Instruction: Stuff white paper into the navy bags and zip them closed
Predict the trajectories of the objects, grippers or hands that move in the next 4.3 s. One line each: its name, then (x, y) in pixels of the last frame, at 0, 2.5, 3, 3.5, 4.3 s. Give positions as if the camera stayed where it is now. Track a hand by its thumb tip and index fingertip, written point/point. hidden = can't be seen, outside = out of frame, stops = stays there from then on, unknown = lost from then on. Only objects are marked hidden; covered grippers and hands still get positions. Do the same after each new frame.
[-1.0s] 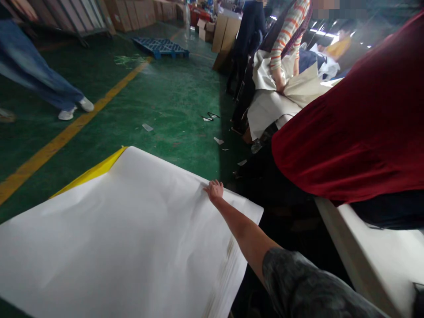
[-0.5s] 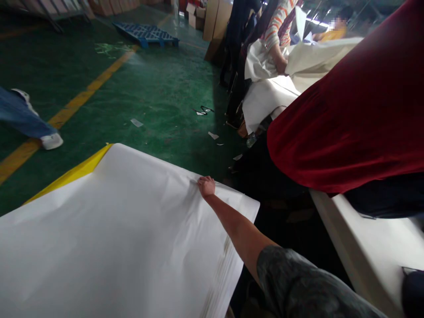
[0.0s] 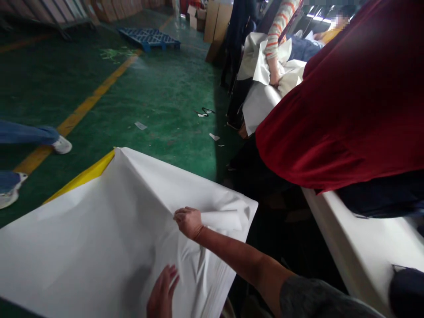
large white paper sheets: (156, 231) (170, 208) (168, 208) (146, 174) (185, 196)
right hand: (176, 218)/(174, 221) (205, 177)/(213, 181) (198, 169)/(205, 174) (200, 144)/(210, 152) (209, 157)/(212, 157)

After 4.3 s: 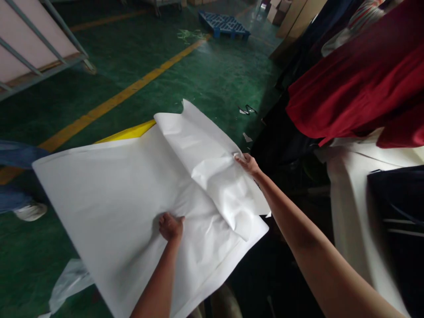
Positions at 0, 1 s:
large white paper sheets: (199, 185) (163, 207)
left hand: (182, 217)/(168, 214) (173, 232)/(173, 235)
right hand: (237, 157)/(239, 159) (207, 200)/(214, 189)

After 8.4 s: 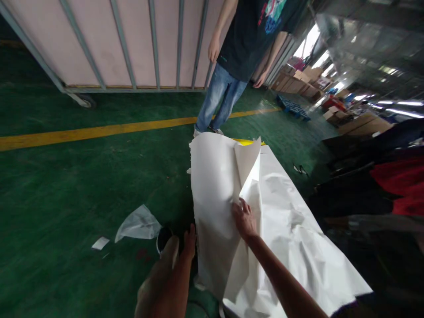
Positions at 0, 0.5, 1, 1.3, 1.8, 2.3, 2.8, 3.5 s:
large white paper sheets: (255, 225) (250, 221) (247, 223) (243, 225) (240, 217) (254, 237) (260, 237) (268, 239)
right hand: (237, 213)/(232, 203) (220, 221)/(233, 206) (229, 217)/(231, 205) (230, 217)/(233, 206) unknown

